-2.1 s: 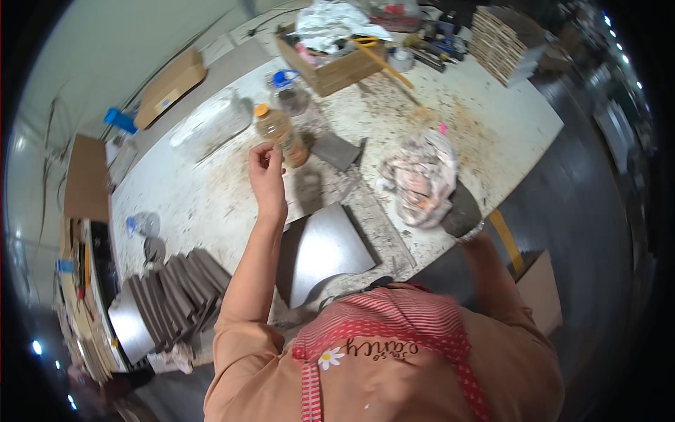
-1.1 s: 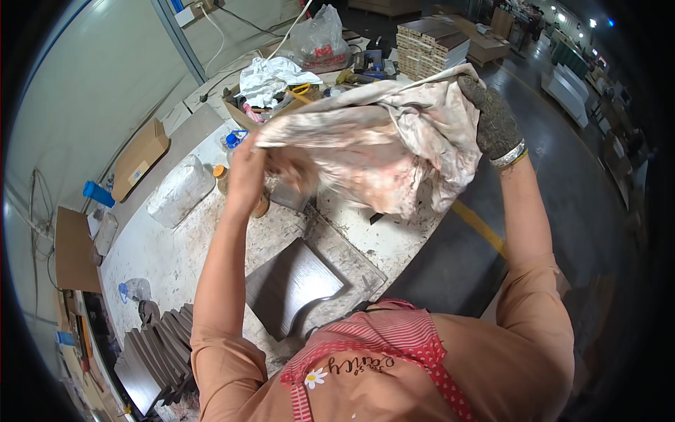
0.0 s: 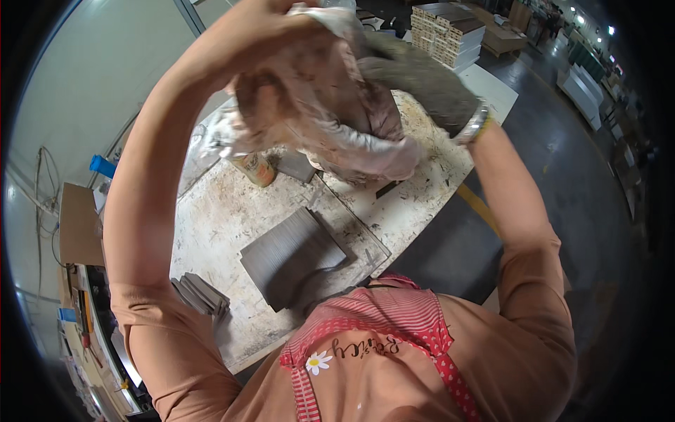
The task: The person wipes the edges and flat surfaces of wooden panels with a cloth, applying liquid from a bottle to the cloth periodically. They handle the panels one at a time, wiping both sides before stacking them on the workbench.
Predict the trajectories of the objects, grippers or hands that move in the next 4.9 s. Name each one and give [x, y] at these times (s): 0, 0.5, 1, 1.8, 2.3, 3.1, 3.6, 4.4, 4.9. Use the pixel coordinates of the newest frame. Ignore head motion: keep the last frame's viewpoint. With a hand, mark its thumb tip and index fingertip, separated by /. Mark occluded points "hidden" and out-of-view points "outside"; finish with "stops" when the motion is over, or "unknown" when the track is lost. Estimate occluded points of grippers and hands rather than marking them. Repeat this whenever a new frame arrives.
stained white cloth: [322, 105] [353, 122] [344, 110] [333, 95] [400, 146] [411, 106] [329, 181] [360, 185] [348, 181]
plastic bottle with orange cap: [256, 169] [256, 169] [256, 169] [256, 169] [256, 169] [256, 169] [256, 169] [249, 157] [320, 202]
left hand: [323, 17]/[321, 8] [300, 8]/[285, 8] [394, 157]/[396, 144] [294, 67]/[319, 54] [312, 148]/[318, 146] [342, 183]/[345, 178] [302, 155]/[330, 149] [256, 162]/[229, 151] [316, 210]/[326, 173]
right hand: [377, 70]/[366, 56] [426, 96]/[408, 71] unknown

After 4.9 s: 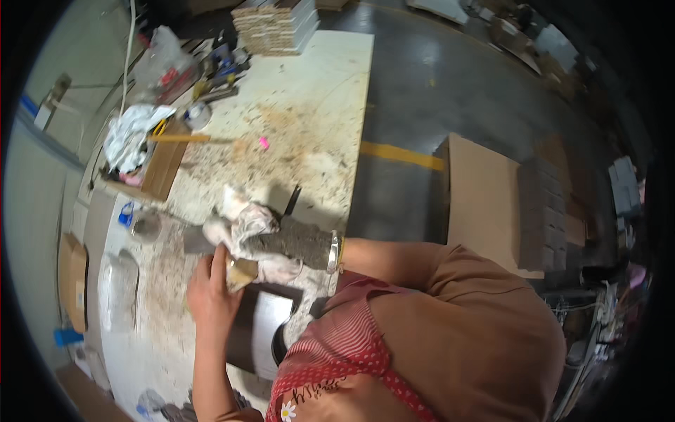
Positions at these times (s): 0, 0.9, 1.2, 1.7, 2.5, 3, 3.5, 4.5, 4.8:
stained white cloth: [249, 230] [259, 233] [255, 239] [259, 224] [289, 195] [240, 354] [255, 345] [283, 210] [252, 267]
plastic bottle with orange cap: [234, 274] [201, 288] [183, 283] [202, 263] [198, 188] [190, 201] stops
gray wooden panel with curved edge: [258, 327] [258, 327] [258, 327] [258, 327] [258, 327] [258, 327] [258, 327] [209, 329] [230, 378]
left hand: [241, 275]/[224, 239] [212, 281]/[208, 246] [194, 274]/[189, 240] [213, 259]/[212, 226] [187, 182]/[152, 173] [219, 334]/[213, 321] [218, 330]/[214, 320] [180, 332]/[172, 310] [200, 373]/[199, 366]
right hand: [260, 231]/[255, 224] [262, 227]/[234, 213] [253, 227]/[231, 225] [250, 248]/[230, 219] [299, 214]/[288, 188] [270, 338]/[242, 338] [278, 343]/[255, 342] [283, 201]/[275, 188] [254, 256]/[242, 250]

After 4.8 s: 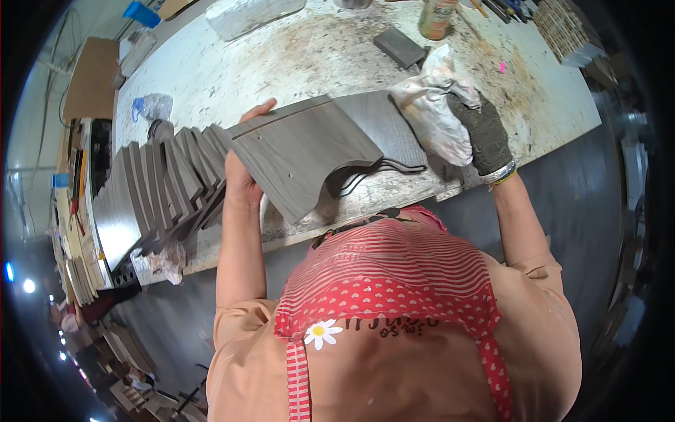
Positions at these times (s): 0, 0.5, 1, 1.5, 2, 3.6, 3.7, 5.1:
stained white cloth: [435, 105] [310, 145] [319, 167] [385, 132] [448, 92] [355, 116] [364, 109] [444, 126]
gray wooden panel with curved edge: [301, 150] [338, 149] [348, 117] [338, 130] [353, 129] [260, 28] stops
gray wooden panel with curved edge: [385, 129] [385, 129] [385, 129] [385, 129] [385, 129] [385, 129] [385, 129] [362, 136]
left hand: [259, 121]/[269, 113] [275, 131]/[294, 126] [295, 121]/[303, 121] [297, 118]/[304, 119] [297, 119]/[302, 118] [335, 111]/[337, 105] [333, 111]/[336, 105] [373, 108]/[360, 81]
right hand: [451, 102]/[444, 89] [340, 165]/[326, 137] [344, 184]/[324, 166] [400, 161]/[386, 142] [441, 97]/[438, 92] [377, 142]/[364, 118] [383, 128]/[374, 108] [448, 128]/[445, 107]

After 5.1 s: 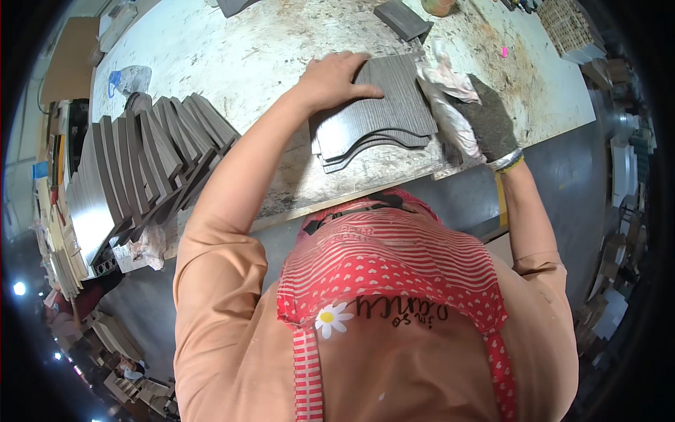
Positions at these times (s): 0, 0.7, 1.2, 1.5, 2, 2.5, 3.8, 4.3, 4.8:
stained white cloth: [447, 103] [472, 94] [348, 127] [337, 102] [394, 134] [462, 100] [460, 91] [450, 97] [456, 94]
gray wooden panel with curved edge: [374, 105] [393, 106] [352, 79] [361, 111] [355, 116] [360, 123] [336, 84] outside outside
left hand: [372, 79]/[358, 51] [362, 141]/[373, 133] [323, 96]/[289, 76] [325, 96]/[305, 70] [322, 94]/[291, 75] [319, 79]/[303, 69] [326, 20]/[312, 25] outside [298, 41]/[297, 36]
right hand: [452, 106]/[450, 84] [481, 82]/[479, 69] [372, 132]/[352, 106] [345, 111]/[332, 99] [417, 153]/[398, 148] [477, 109]/[466, 87] [467, 88]/[463, 74] [461, 101]/[465, 86] [463, 96]/[464, 86]

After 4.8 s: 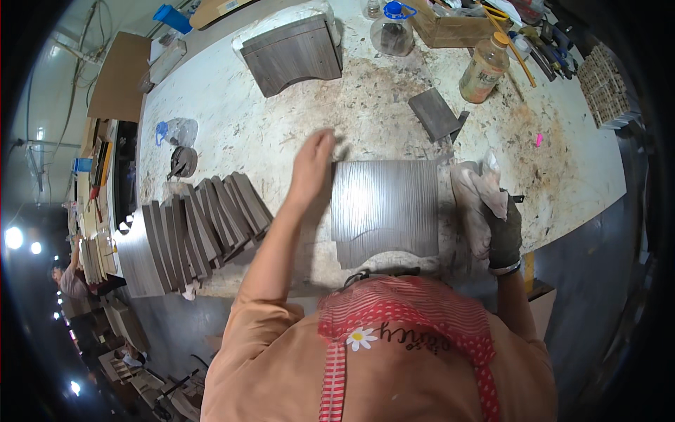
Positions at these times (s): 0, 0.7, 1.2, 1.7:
stained white cloth: [478, 200] [379, 191] [416, 175] [497, 239]
left hand: [331, 135]/[332, 126] [357, 184]/[354, 169] [352, 180]/[356, 168] [347, 171]/[343, 152]
right hand: [484, 203]/[487, 191] [402, 209]/[393, 191] [404, 200]/[400, 189] [495, 239]/[497, 220]

